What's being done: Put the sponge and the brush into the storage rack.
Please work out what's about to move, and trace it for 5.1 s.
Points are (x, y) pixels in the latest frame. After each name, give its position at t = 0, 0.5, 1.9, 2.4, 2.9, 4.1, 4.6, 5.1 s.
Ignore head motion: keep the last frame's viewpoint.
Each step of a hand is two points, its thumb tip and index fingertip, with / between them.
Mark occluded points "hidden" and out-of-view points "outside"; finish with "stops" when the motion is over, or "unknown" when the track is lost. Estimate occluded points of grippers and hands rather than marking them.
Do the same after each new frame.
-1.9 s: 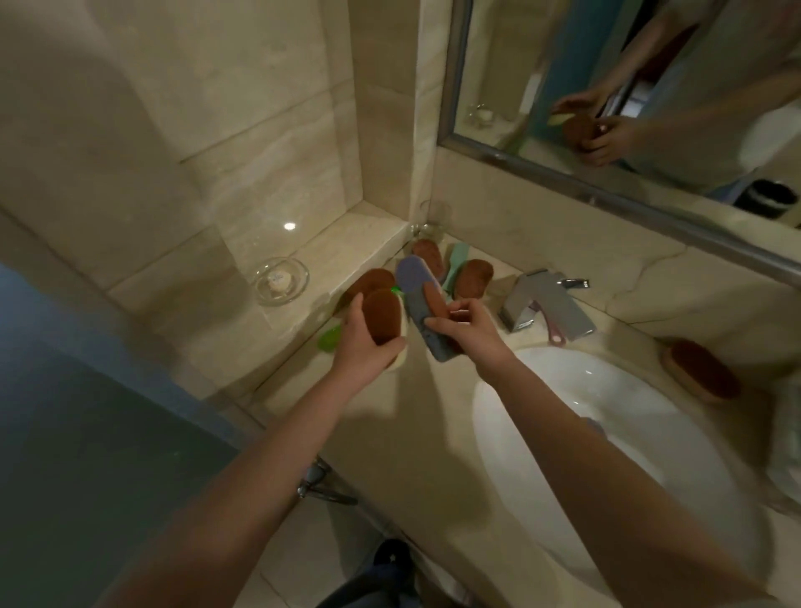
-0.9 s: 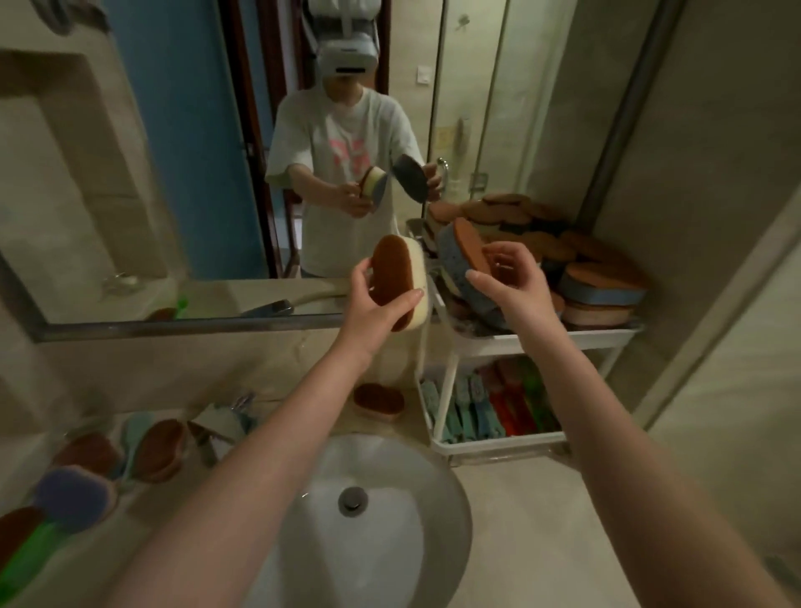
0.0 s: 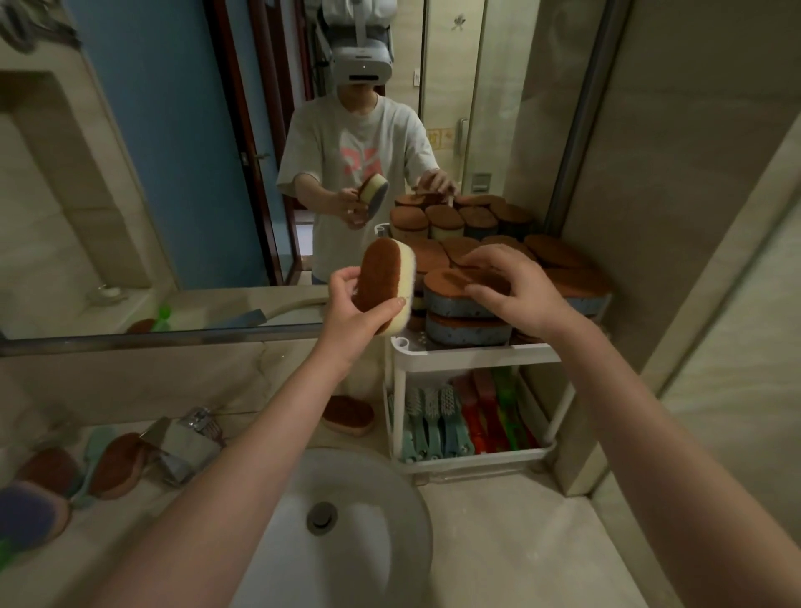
yellow sponge with brown top: (386, 285) (471, 257) (558, 235) (567, 240) stops
bright green scrub brush: (4, 552) (4, 552) (4, 552) (4, 552) (4, 552) outside outside (159, 321)
pink sponge with purple pad: (30, 515) (30, 515) (30, 515) (30, 515) (30, 515) (36, 495) (92, 410) (267, 303)
left hand: (402, 299)/(365, 268) (471, 242)/(450, 213) (524, 241)/(511, 248) (333, 267)/(339, 265) (50, 438)/(61, 431) outside outside (199, 330)/(187, 343)
right hand: (467, 284)/(462, 259) (500, 254)/(496, 219) (553, 244)/(582, 225) (363, 280)/(374, 282) (116, 432)/(129, 422) (18, 514)/(54, 498) (79, 428)/(103, 419) (248, 325)/(265, 304)

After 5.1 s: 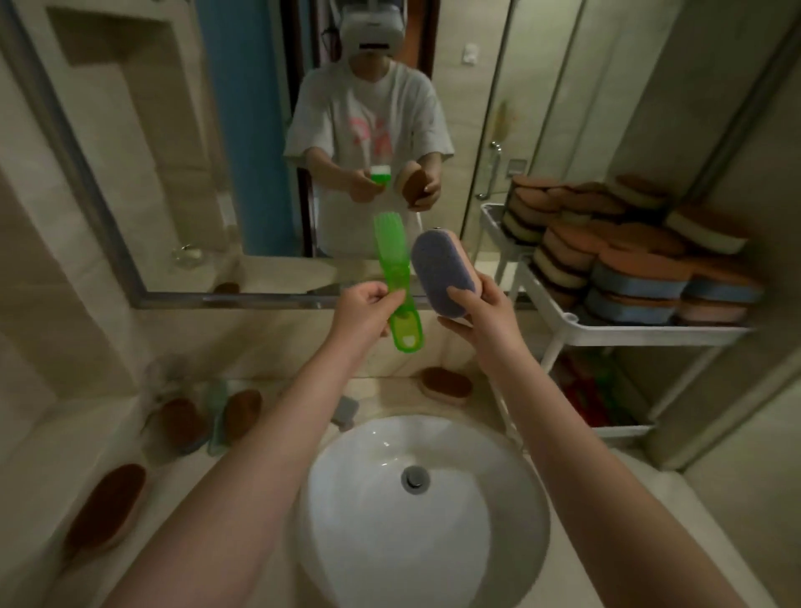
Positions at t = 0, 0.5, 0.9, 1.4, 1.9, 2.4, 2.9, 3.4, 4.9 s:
bright green scrub brush: (398, 281) (569, 233) (635, 211) (617, 214) (612, 231) (618, 335) (609, 417) (596, 390) (571, 390)
pink sponge with purple pad: (446, 272) (594, 218) (678, 197) (652, 214) (655, 221) stops
left hand: (400, 292)/(397, 304) (565, 247)/(562, 259) (637, 220)/(631, 233) (622, 218)/(622, 232) (619, 241)/(623, 251) (626, 362)/(636, 365) (619, 437)/(611, 438) (594, 426)/(579, 425) (387, 424)/(391, 426)
right hand: (447, 290)/(455, 272) (620, 218)/(602, 215) (711, 202)/(713, 192) (662, 216)/(683, 203) (676, 215)/(685, 207) (658, 366)/(643, 388) (629, 457)/(632, 483) (616, 426)/(622, 439) (443, 416)/(442, 391)

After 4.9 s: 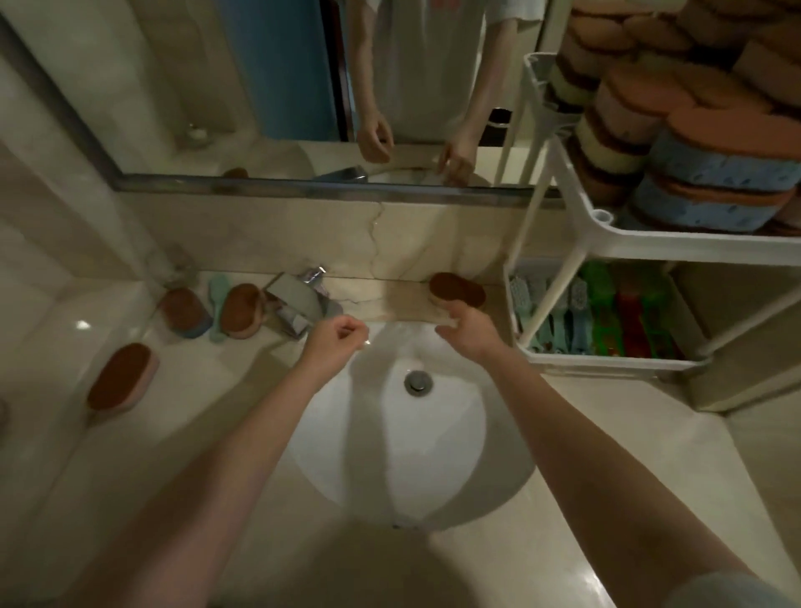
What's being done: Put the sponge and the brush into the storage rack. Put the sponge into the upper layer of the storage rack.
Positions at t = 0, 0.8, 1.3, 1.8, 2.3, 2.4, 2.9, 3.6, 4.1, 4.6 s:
pink sponge with brown top: (457, 292) (424, 300) (376, 298) (363, 283) (380, 210) (413, 188) (662, 53) (743, 41) (770, 45) (770, 46)
peach sponge with brown top: (242, 310) (242, 310) (236, 303) (232, 288) (304, 217) (344, 194) (557, 40) (626, 11) (709, 3) (705, 38)
left hand: (366, 331)/(367, 334) (284, 343)/(288, 341) (259, 319)/(222, 311) (246, 296)/(217, 297) (334, 241)/(288, 226) (376, 220)/(326, 207) (596, 83)/(524, 39) (654, 36)/(585, 37) (760, 7)/(644, 42) (753, 56)/(619, 61)
right hand: (435, 328)/(441, 301) (407, 314)/(428, 293) (357, 295)/(394, 297) (350, 282)/(379, 279) (364, 211)/(398, 207) (393, 186)/(431, 187) (651, 82)/(687, 44) (715, 52)/(776, 28) (796, 43)/(787, 20) outside/(784, 34)

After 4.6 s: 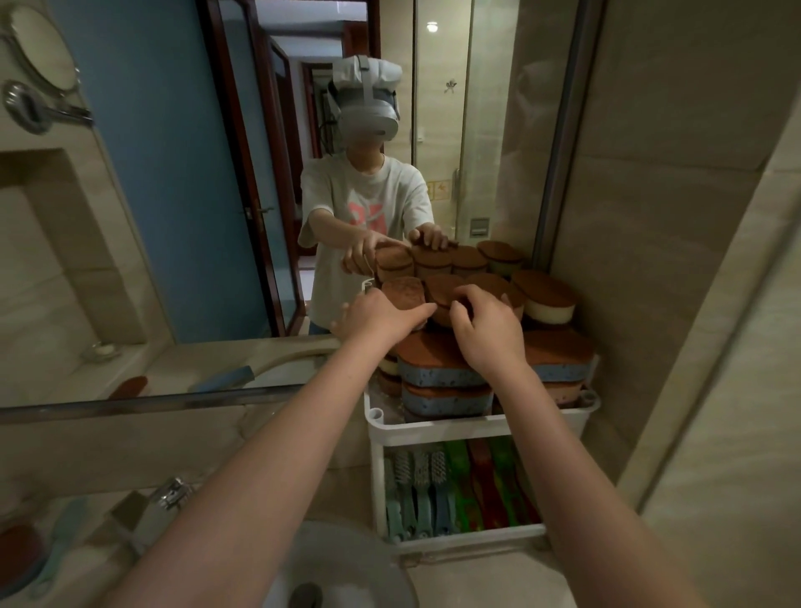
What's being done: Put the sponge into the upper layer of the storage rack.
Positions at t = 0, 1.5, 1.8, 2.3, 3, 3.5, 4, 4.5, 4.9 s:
pink sponge with brown top: outside outside outside outside outside (49, 447) (243, 347) (382, 301) (433, 308)
blue sponge with brown top: (18, 559) (18, 559) (19, 557) (27, 549) (42, 518) (137, 420) (303, 337) (445, 302) (537, 309)
left hand: (436, 303)/(377, 303) outside outside outside outside (55, 450)/(37, 437) (242, 356)/(237, 334) (380, 314)/(371, 280) (432, 323)/(423, 277)
right hand: (459, 299)/(456, 289) outside/(5, 552) outside outside/(12, 539) outside/(32, 511) (103, 441)/(134, 400) (297, 347)/(293, 329) (447, 294)/(457, 276) (535, 321)/(536, 288)

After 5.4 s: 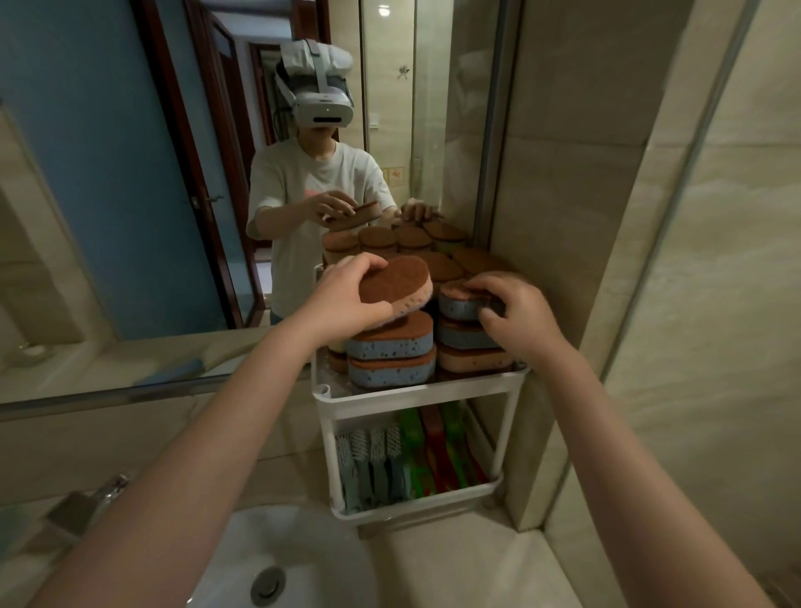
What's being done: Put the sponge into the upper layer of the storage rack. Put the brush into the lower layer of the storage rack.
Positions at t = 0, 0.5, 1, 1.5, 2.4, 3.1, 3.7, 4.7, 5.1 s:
pink sponge with brown top: (393, 290) (399, 308) (398, 307) (390, 306) stops
mint green brush: outside outside outside outside outside (19, 550) (59, 481) (261, 479) (244, 477)
pink brush with white bristles: hidden hidden hidden hidden hidden (169, 480) (206, 455) (375, 486) (355, 467)
left hand: (392, 302)/(389, 259) (398, 308)/(406, 276) (402, 306)/(400, 265) (205, 344)/(221, 332) outside (3, 576)/outside (23, 528)/outside (245, 501)/(233, 526) (226, 499)/(221, 517)
right hand: (482, 310)/(465, 285) (467, 296)/(466, 297) (456, 293)/(454, 282) (237, 369)/(235, 339) (160, 542)/(152, 558) (184, 498)/(176, 507) (179, 505)/(185, 497) (362, 545)/(366, 534) (351, 499)/(357, 502)

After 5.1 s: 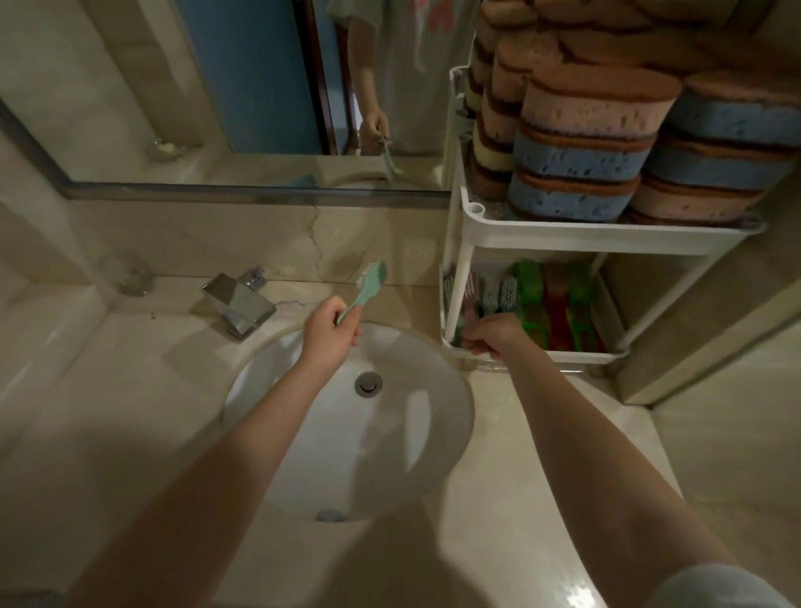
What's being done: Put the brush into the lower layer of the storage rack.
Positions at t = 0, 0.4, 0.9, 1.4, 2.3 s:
mint green brush: (364, 292) (365, 293) (410, 308) (512, 328) (478, 303)
pink brush with white bristles: (469, 307) (464, 321) stops
left hand: (355, 304)/(351, 319) (356, 308)/(351, 324) (392, 336)/(375, 351) (446, 353)/(447, 310) (458, 279)/(459, 285)
right hand: (464, 334)/(470, 338) (460, 335)/(464, 336) (414, 304)/(415, 330) (499, 320)/(498, 324) (478, 311)/(481, 310)

